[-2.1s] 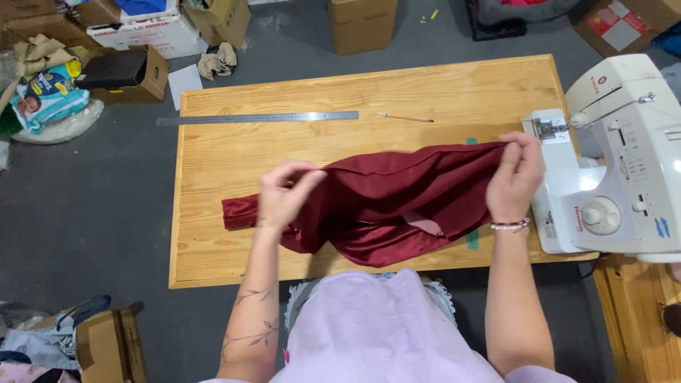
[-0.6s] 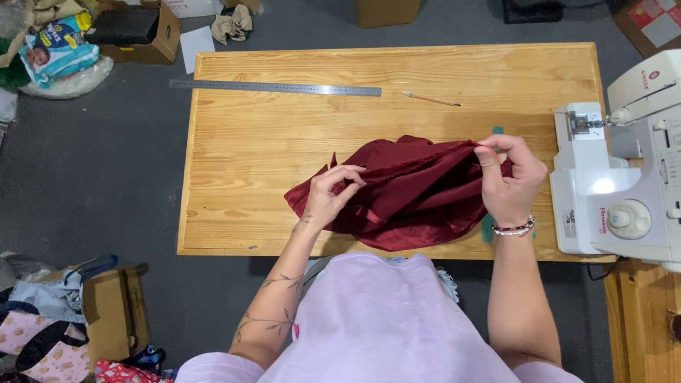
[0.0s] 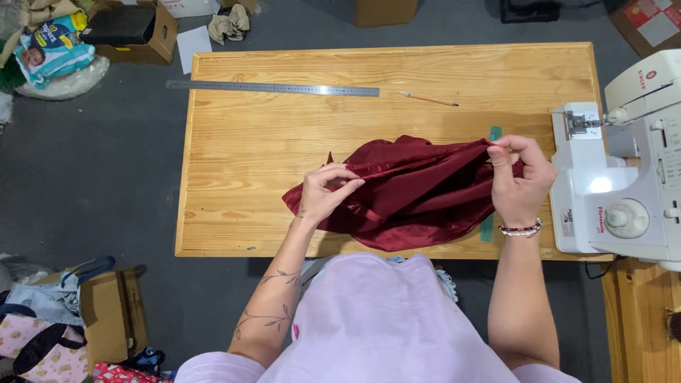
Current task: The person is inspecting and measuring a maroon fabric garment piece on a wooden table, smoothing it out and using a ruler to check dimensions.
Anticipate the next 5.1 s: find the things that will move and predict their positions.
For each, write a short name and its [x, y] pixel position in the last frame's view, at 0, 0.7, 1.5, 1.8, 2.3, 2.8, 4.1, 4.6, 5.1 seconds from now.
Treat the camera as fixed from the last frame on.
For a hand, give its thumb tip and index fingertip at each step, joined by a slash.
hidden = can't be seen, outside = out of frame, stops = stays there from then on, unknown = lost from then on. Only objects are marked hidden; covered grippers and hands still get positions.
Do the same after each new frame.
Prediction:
maroon satin garment piece: [410, 195] [394, 196] [389, 205] [384, 272] outside [377, 339] [365, 173] stops
left hand: [361, 183]/[358, 177] [319, 151]/[298, 119] [113, 138]/[119, 139] [40, 218]/[55, 222] outside [62, 246]/[70, 250] [224, 99]/[219, 103] [252, 104]/[249, 110] [363, 105]/[363, 94]
right hand: [490, 141]/[493, 143] [477, 147]/[479, 150] [596, 170]/[597, 167] [642, 241]/[633, 243] outside [668, 210]/[677, 212] [483, 68]/[485, 70] [462, 82]/[469, 89] [423, 103]/[426, 97]

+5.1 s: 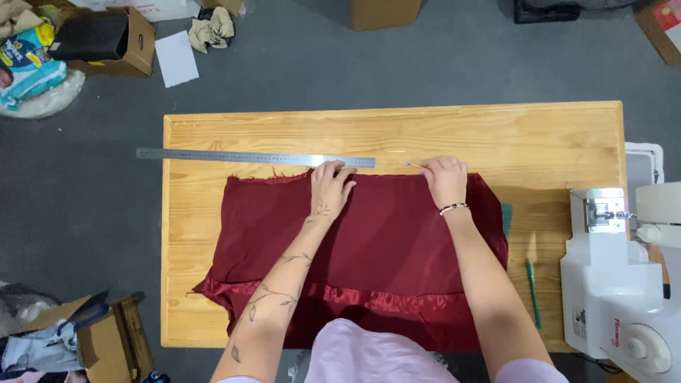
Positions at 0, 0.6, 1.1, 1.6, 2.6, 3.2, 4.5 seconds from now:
maroon satin garment piece: [362, 255] [366, 254] [373, 269] [362, 256] [369, 254] [363, 259] [342, 259]
wooden pencil with white tip: [430, 166] [489, 164] stops
left hand: [354, 182]/[353, 172] [368, 174]/[366, 174] [357, 202]/[356, 204] [364, 180]/[352, 178] [424, 227]/[418, 182] [361, 200]/[339, 167] [215, 268]/[221, 266]
right hand: [420, 171]/[423, 164] [452, 178]/[456, 167] [473, 202]/[470, 207] [463, 174]/[475, 181] [428, 196]/[443, 173] [427, 197]/[443, 168] [254, 238]/[238, 216]

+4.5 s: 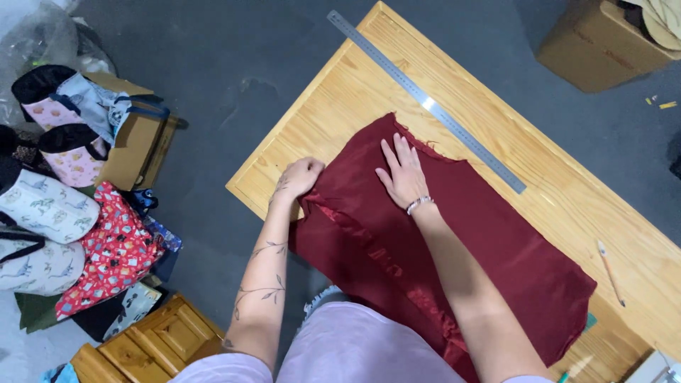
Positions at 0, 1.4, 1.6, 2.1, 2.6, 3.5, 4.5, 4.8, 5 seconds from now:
maroon satin garment piece: [436, 247] [430, 243] [429, 242] [430, 242] [434, 239] [441, 258] [449, 262] stops
left hand: [325, 164]/[324, 166] [303, 147]/[291, 149] [299, 148]/[277, 137] [340, 170]/[341, 149] [343, 180]/[332, 155] [424, 198]/[438, 166] [430, 202]/[445, 185] stops
right hand: [376, 168]/[382, 140] [373, 165]/[380, 137] [372, 163]/[380, 134] [368, 160]/[372, 131] [361, 193]/[351, 166] [428, 200]/[435, 175] [546, 295]/[574, 289] stops

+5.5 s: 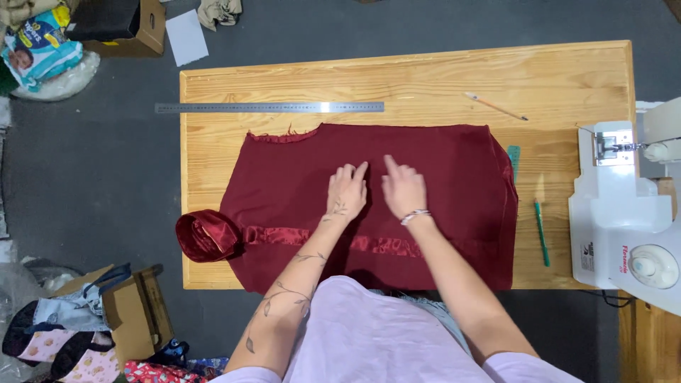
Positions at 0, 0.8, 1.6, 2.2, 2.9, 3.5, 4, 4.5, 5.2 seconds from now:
left hand: [363, 184]/[366, 164] [393, 153]/[389, 130] [353, 145]/[338, 115] [294, 165]/[274, 152] [289, 200]/[273, 182] [252, 174]/[229, 148] [256, 175]/[238, 145] [257, 169]/[237, 146] [255, 164]/[239, 147]
right hand: [385, 179]/[386, 156] [391, 150]/[395, 125] [445, 144]/[460, 119] [379, 179]/[380, 158] [274, 173]/[257, 158] [252, 164]/[238, 146] stops

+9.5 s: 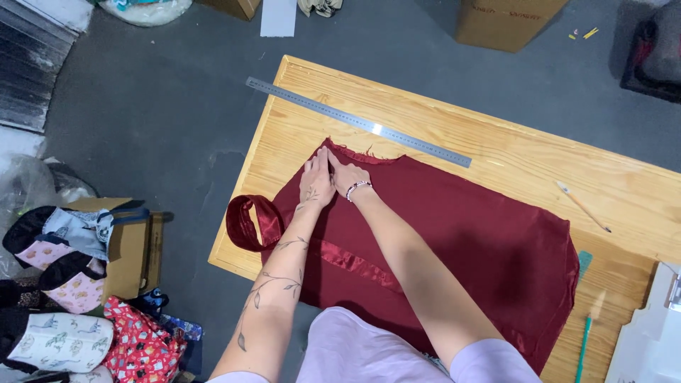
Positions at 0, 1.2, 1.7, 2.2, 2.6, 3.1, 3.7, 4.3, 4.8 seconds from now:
long steel ruler: [359, 122] [359, 122] [359, 122] [359, 122] [359, 122] [353, 120] [368, 128] [416, 208] [430, 195]
left hand: [330, 179]/[324, 149] [343, 175]/[326, 151] [344, 175]/[326, 151] [422, 268]/[416, 236] [409, 251]/[404, 225] [379, 283]/[378, 263] [413, 251]/[415, 239] [355, 172]/[360, 171] [355, 166]/[343, 171]
right hand: [331, 175]/[326, 150] [529, 243]/[544, 227] [542, 255]/[559, 237] [499, 299]/[497, 290] [475, 229]/[478, 223] [451, 163]/[457, 140] [451, 161]/[451, 147] [546, 250]/[555, 242] [549, 234]/[561, 233]

